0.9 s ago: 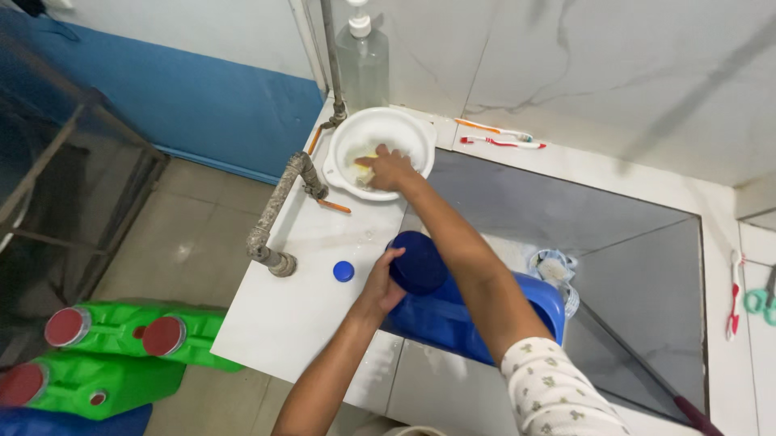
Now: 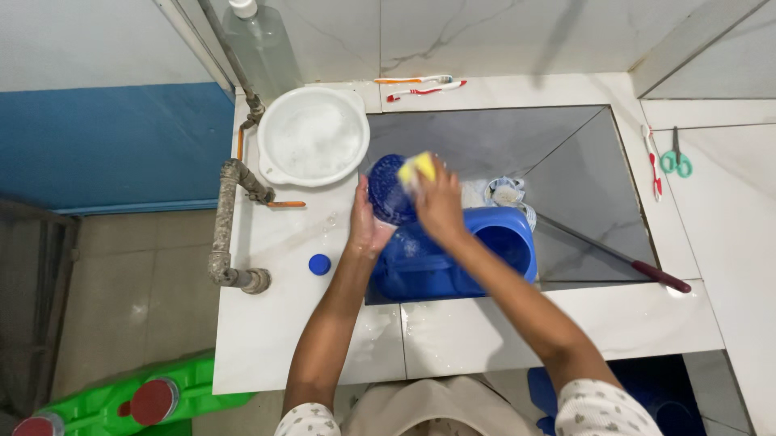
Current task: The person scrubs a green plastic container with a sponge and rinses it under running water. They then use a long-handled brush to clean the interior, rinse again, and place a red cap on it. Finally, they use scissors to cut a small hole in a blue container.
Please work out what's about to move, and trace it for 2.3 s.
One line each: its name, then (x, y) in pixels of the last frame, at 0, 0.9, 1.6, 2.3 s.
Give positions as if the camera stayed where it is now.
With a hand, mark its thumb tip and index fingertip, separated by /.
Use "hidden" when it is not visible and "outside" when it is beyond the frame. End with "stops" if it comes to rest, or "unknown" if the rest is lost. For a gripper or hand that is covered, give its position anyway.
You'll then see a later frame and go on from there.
yellow sponge: (416, 170) (328, 151) (446, 153) (574, 156)
large round dark blue lid: (392, 189) (312, 223) (337, 231) (337, 231)
blue plastic water container: (453, 256) (453, 256) (531, 225) (535, 199)
left hand: (367, 178)/(400, 173) (360, 244)/(344, 217) (522, 235)/(507, 220) (526, 186)/(502, 191)
right hand: (406, 194)/(402, 171) (348, 161)/(333, 146) (530, 197)/(527, 185) (551, 178)/(558, 161)

